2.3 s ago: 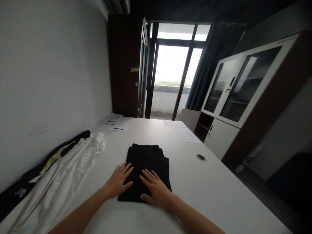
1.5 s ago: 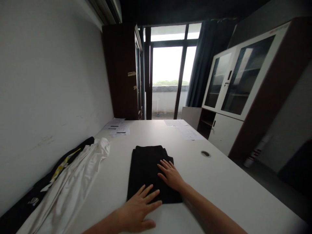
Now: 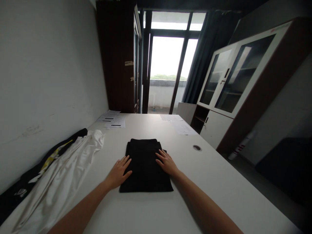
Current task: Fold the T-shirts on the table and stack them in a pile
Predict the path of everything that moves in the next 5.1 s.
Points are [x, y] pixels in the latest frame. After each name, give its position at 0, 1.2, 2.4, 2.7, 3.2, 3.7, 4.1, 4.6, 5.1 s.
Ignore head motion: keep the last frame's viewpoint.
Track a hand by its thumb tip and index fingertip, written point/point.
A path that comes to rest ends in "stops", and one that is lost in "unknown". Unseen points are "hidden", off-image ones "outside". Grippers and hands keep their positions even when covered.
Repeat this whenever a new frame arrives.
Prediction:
left hand: [131, 171]/[132, 160] [129, 169]/[131, 160] [138, 151]/[136, 146] [138, 151]/[136, 146] [138, 151]/[136, 146] [141, 148]/[139, 143] [139, 145]/[138, 140] [141, 147]/[140, 142] [145, 148]/[146, 143]
right hand: [156, 160]/[156, 154] [144, 192]/[137, 174] [150, 167]/[149, 157] [149, 158]/[149, 151] [146, 146]/[148, 141] [146, 145]/[149, 141] [150, 146]/[153, 140] [146, 153]/[150, 145] [141, 161]/[146, 151]

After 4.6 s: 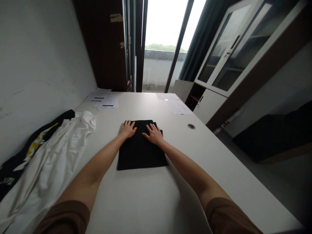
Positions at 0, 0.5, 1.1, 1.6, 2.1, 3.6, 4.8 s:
folded black T-shirt: [142, 145] [142, 145] [142, 145] [142, 145] [142, 145] [177, 130] [195, 129]
white T-shirt: [62, 158] [62, 158] [62, 158] [62, 158] [62, 158] [62, 158] [123, 164]
left hand: [137, 128]/[135, 122] [141, 129]/[142, 123] [145, 138]/[148, 130] [139, 140]/[140, 130] [131, 143]/[131, 135] [101, 147]/[99, 139] [143, 144]/[147, 141]
right hand: [143, 133]/[147, 125] [138, 142]/[143, 132] [133, 166]/[130, 152] [147, 159]/[144, 146] [153, 145]/[154, 137] [193, 128]/[189, 124] [149, 131]/[147, 128]

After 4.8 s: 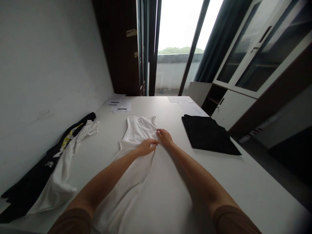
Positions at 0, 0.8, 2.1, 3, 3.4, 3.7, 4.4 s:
white T-shirt: [133, 161] [133, 164] [138, 169] [137, 171] [137, 170] [135, 172] [131, 176]
right hand: [158, 133]/[157, 131] [155, 137]/[156, 139] [156, 135]/[154, 133] [159, 138]/[154, 132] [157, 136]/[158, 137] [146, 142]/[149, 145] [157, 136]/[157, 126]

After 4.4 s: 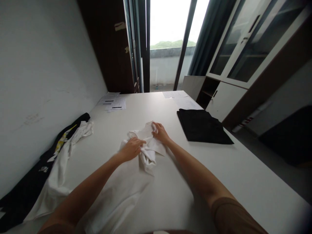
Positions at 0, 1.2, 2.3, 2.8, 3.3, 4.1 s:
white T-shirt: [130, 173] [132, 176] [128, 174] [122, 159] [114, 164] [120, 151]
left hand: [139, 147]/[146, 144] [141, 144]/[140, 139] [140, 137]/[139, 137] unknown
right hand: [153, 132]/[152, 122] [159, 144]/[158, 144] [166, 151]/[160, 152] [184, 142]/[175, 141] [176, 135]/[171, 134] [173, 130]/[171, 129]

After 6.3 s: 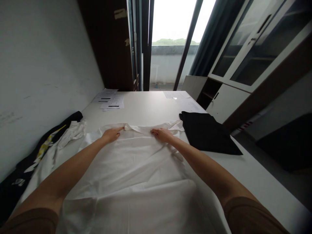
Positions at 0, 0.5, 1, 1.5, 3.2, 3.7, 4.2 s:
white T-shirt: [134, 172] [138, 165] [139, 166] [141, 167] [134, 167] [139, 170] [133, 165]
left hand: [120, 133]/[123, 128] [125, 123]/[127, 120] [131, 136]/[129, 127] [132, 131]/[130, 124] [187, 232]/[193, 205] [126, 140]/[127, 135] [96, 132]/[91, 129]
right hand: [155, 135]/[151, 133] [153, 126]/[151, 121] [172, 130]/[173, 130] [176, 130]/[181, 124] unknown

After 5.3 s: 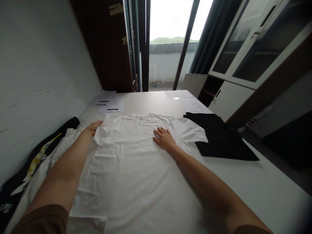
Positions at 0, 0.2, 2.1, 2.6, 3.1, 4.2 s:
white T-shirt: [136, 168] [135, 167] [138, 169] [140, 171] [144, 169] [142, 166]
left hand: [104, 122]/[103, 122] [101, 122]/[99, 120] [87, 131]/[84, 131] [120, 131]/[120, 126] [126, 126]/[123, 121] [100, 126]/[97, 123]
right hand: [154, 138]/[154, 131] [154, 138]/[154, 131] [155, 138]/[154, 132] [156, 132]/[156, 125] [159, 122]/[160, 117] [181, 120]/[183, 119]

